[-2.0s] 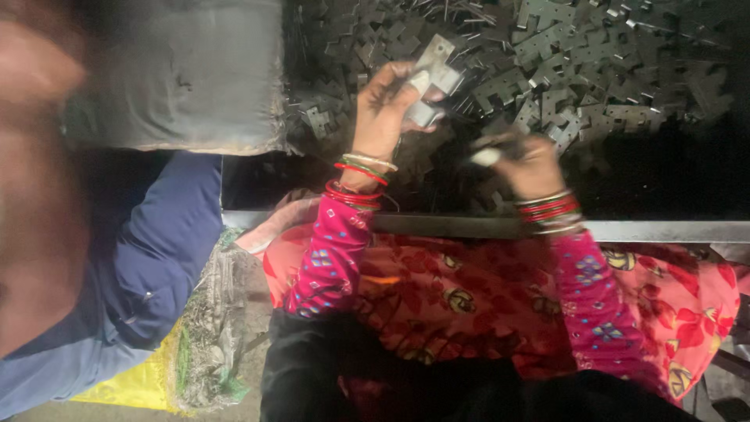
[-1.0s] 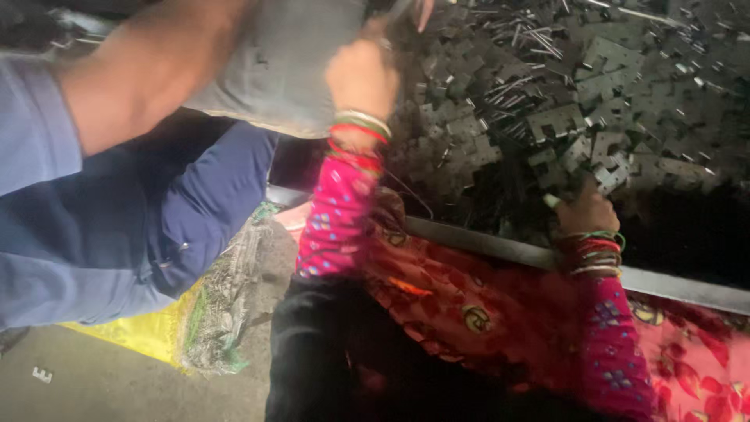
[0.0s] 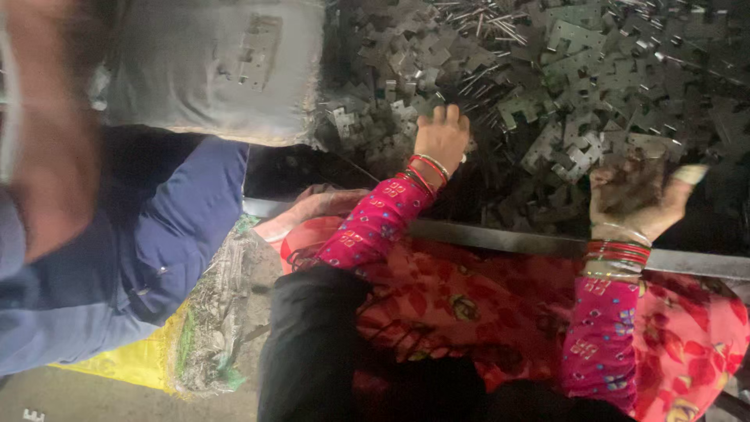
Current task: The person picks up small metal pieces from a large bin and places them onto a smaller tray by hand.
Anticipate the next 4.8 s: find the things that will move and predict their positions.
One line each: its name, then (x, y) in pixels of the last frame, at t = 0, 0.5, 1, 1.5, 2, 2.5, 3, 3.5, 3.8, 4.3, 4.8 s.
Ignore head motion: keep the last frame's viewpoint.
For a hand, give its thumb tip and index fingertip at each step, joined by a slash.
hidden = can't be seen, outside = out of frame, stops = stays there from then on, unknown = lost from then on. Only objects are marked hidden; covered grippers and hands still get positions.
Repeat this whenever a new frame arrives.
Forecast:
metal hinge leaf: (633, 182) (562, 165) (466, 100) (484, 103) (491, 115) (221, 40) (226, 57) (226, 57) (226, 57) (226, 57) hidden
metal hinge leaf: hidden hidden hidden (610, 155) (504, 116) (234, 43) (243, 60) (243, 60) (243, 60) (243, 60) hidden
metal hinge leaf: hidden hidden hidden hidden hidden hidden (569, 165) (571, 160) (489, 104) (473, 83) (426, 63)
metal hinge leaf: hidden hidden hidden hidden hidden hidden hidden hidden hidden (618, 159) (437, 63)
left hand: (458, 142)/(459, 129) (470, 138)/(447, 110) (463, 98)/(455, 81) (479, 102)/(485, 93) (482, 139)/(478, 127) (236, 51)/(211, 32) (442, 120)/(444, 117) (455, 129)/(455, 127) (474, 108)/(473, 97) (475, 86)/(471, 56) (419, 97)/(408, 92)
right hand: (691, 167)/(655, 156) (590, 138)/(547, 131) (498, 182)/(514, 178) (648, 146)/(624, 145) (523, 149)/(509, 149) (556, 171)/(568, 157) (563, 182)/(571, 164) (566, 138)/(556, 145) (510, 168)/(517, 168) (675, 150)/(640, 147) (500, 123)/(513, 114)

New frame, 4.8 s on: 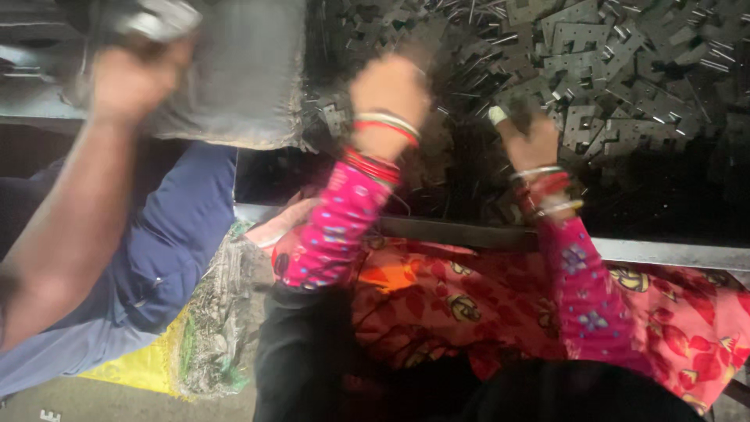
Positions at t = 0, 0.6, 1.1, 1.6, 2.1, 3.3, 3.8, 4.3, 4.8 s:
metal hinge leaf: (420, 56) (213, 61) hidden hidden hidden hidden hidden hidden hidden
metal hinge leaf: (431, 56) (232, 64) hidden hidden hidden hidden hidden hidden hidden
metal hinge leaf: hidden (572, 62) (580, 98) (456, 55) (521, 130) (223, 38) hidden hidden hidden
metal hinge leaf: hidden hidden hidden (508, 112) (537, 127) (238, 41) hidden hidden hidden
metal hinge leaf: hidden hidden hidden hidden hidden (574, 130) (479, 102) (487, 77) (356, 18)
metal hinge leaf: hidden hidden hidden hidden hidden hidden hidden (570, 148) (368, 21)
left hand: (415, 92)/(403, 87) (402, 74)/(402, 46) (446, 118)/(456, 103) (434, 52)/(431, 25) (528, 150)/(507, 123) (427, 112)/(422, 105) (466, 100)/(459, 88) (476, 89)/(475, 66) (368, 68)/(370, 60)
right hand: (499, 114)/(513, 105) (545, 72)/(562, 63) (554, 105)/(565, 81) (496, 119)/(509, 107) (539, 140)/(535, 126) (589, 108)/(577, 106) (519, 139)/(534, 136) (588, 131)/(572, 132) (529, 135)/(550, 117)

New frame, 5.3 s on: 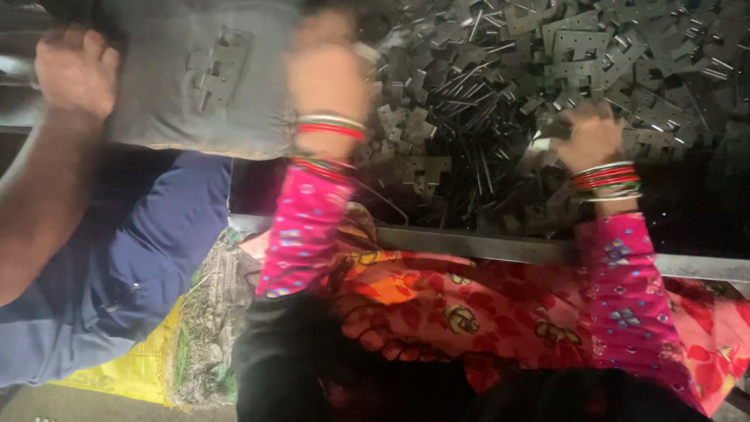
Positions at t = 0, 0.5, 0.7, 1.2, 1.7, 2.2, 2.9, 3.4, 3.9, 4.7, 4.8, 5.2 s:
metal hinge leaf: hidden (643, 151) (613, 133) (480, 88) (480, 93) (360, 78) (201, 57) stops
metal hinge leaf: hidden hidden hidden (595, 159) (490, 91) (374, 77) (218, 59) stops
metal hinge leaf: hidden hidden hidden hidden hidden hidden (670, 199) (503, 77) (469, 66) (462, 74) (459, 70) (508, 121)
metal hinge leaf: hidden hidden hidden hidden hidden hidden hidden hidden hidden (586, 209) (615, 205) (595, 201)
left hand: (362, 82)/(343, 75) (455, 147)/(452, 144) (468, 138)/(463, 118) (472, 86)/(465, 74) (460, 120)/(463, 105) (222, 47)/(217, 56) (426, 109)/(426, 106) (490, 80)/(499, 63) (454, 72)/(461, 50) (446, 71)/(455, 57) (442, 66)/(453, 52) (505, 121)/(503, 105)
right hand: (548, 143)/(556, 115) (661, 155)/(639, 138) (579, 152)/(580, 146) (624, 145)/(607, 138) (506, 181)/(506, 171) (490, 217)/(512, 194) (695, 202)/(664, 199) (554, 209)/(558, 208) (547, 222)/(558, 210) (573, 216)/(584, 203) (590, 215)/(608, 204) (601, 176)/(594, 180)

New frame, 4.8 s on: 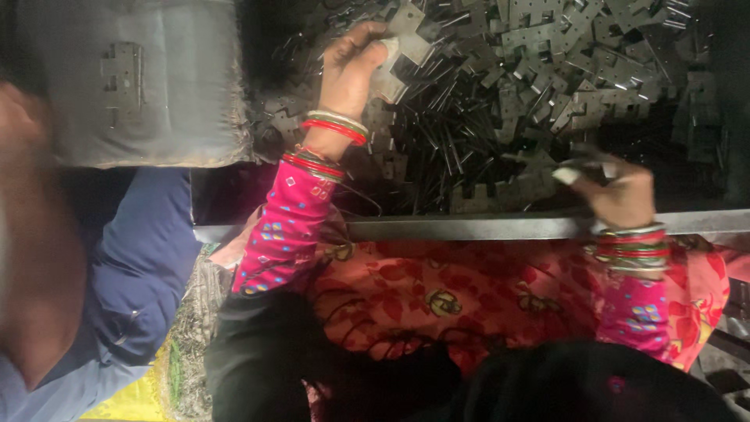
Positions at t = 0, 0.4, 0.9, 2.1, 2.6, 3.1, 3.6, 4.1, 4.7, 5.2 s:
metal hinge leaf: (400, 52) (461, 99) (374, 49) (165, 67) (165, 67) (165, 67) (165, 67) (165, 67) hidden hidden
metal hinge leaf: (589, 166) (566, 167) (390, 46) (185, 69) (185, 69) (185, 69) (185, 69) (185, 69) (185, 69) hidden
metal hinge leaf: hidden hidden hidden (615, 177) (442, 68) (420, 35) (466, 120) hidden hidden hidden
metal hinge leaf: hidden hidden hidden hidden hidden (605, 137) (480, 115) hidden hidden hidden
metal hinge leaf: hidden hidden hidden hidden hidden hidden hidden hidden (569, 120) (530, 141)
left hand: (383, 49)/(393, 32) (459, 99)/(457, 80) (343, 48)/(344, 35) (385, 102)/(384, 99) (427, 71)/(431, 56) (412, 44)/(414, 15) (451, 143)/(453, 112) (98, 74)/(83, 81) (402, 116)/(403, 117) (419, 175)/(416, 173)
right hand: (567, 181)/(583, 167) (570, 140)/(564, 144) (493, 173)/(507, 159) (695, 169)/(612, 152) (488, 153)/(507, 146) (640, 114)/(616, 111) (500, 146)/(488, 147) (518, 173)/(542, 157) (579, 142)/(594, 123) (509, 149)/(508, 150)

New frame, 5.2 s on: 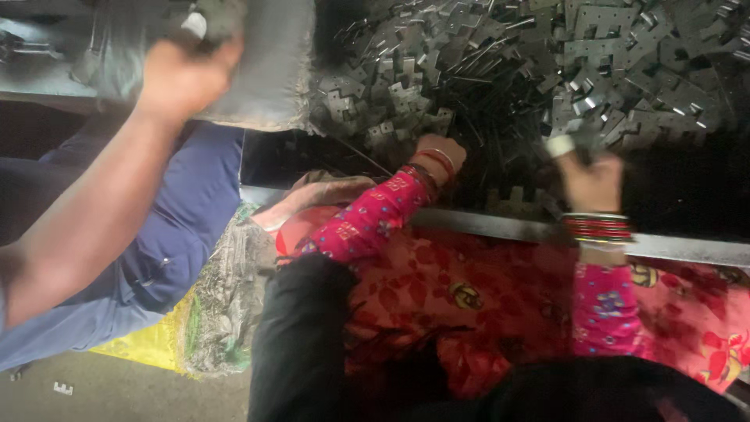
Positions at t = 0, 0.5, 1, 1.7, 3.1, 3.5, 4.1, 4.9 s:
metal hinge leaf: (577, 143) (483, 96) (481, 95) (480, 95) hidden hidden hidden hidden
metal hinge leaf: hidden hidden hidden hidden hidden hidden (542, 160) (434, 43)
left hand: (452, 167)/(449, 165) (463, 79)/(465, 50) (520, 161)/(550, 129) (490, 65)/(488, 63) unknown
right hand: (554, 148)/(551, 150) (522, 153)/(537, 152) (499, 147)/(514, 141) (505, 136)/(499, 132) (493, 201)/(503, 179) (496, 196)/(509, 187) (546, 148)/(551, 145) (460, 110)/(469, 93)

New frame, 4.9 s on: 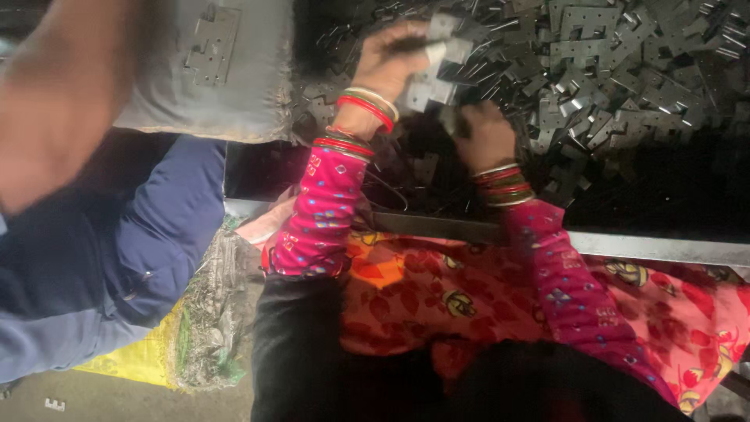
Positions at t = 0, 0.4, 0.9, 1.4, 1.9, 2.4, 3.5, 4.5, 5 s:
metal hinge leaf: (436, 64) (469, 89) (364, 77) (266, 65) (175, 54) (175, 54) (175, 54) hidden hidden
metal hinge leaf: hidden hidden hidden hidden (572, 172) (600, 168) (472, 66) (346, 28) hidden
metal hinge leaf: hidden hidden hidden hidden hidden hidden (561, 178) (360, 27) hidden
metal hinge leaf: hidden hidden hidden hidden hidden hidden hidden (597, 158) (656, 174)
left hand: (439, 51)/(435, 26) (470, 85)/(470, 66) (308, 46)/(303, 43) (292, 19)/(290, 32) (438, 157)/(434, 152) (459, 120)/(450, 108) (455, 74)/(455, 54) (361, 53)/(361, 59) (283, 33)/(276, 34)
right hand: (458, 126)/(468, 109) (556, 132)/(540, 127) (473, 193)/(489, 156) (487, 189)/(500, 166) (590, 154)/(597, 142) (638, 134)/(606, 138) (581, 149)/(571, 149) (593, 164)/(598, 150) (644, 177)/(665, 162)

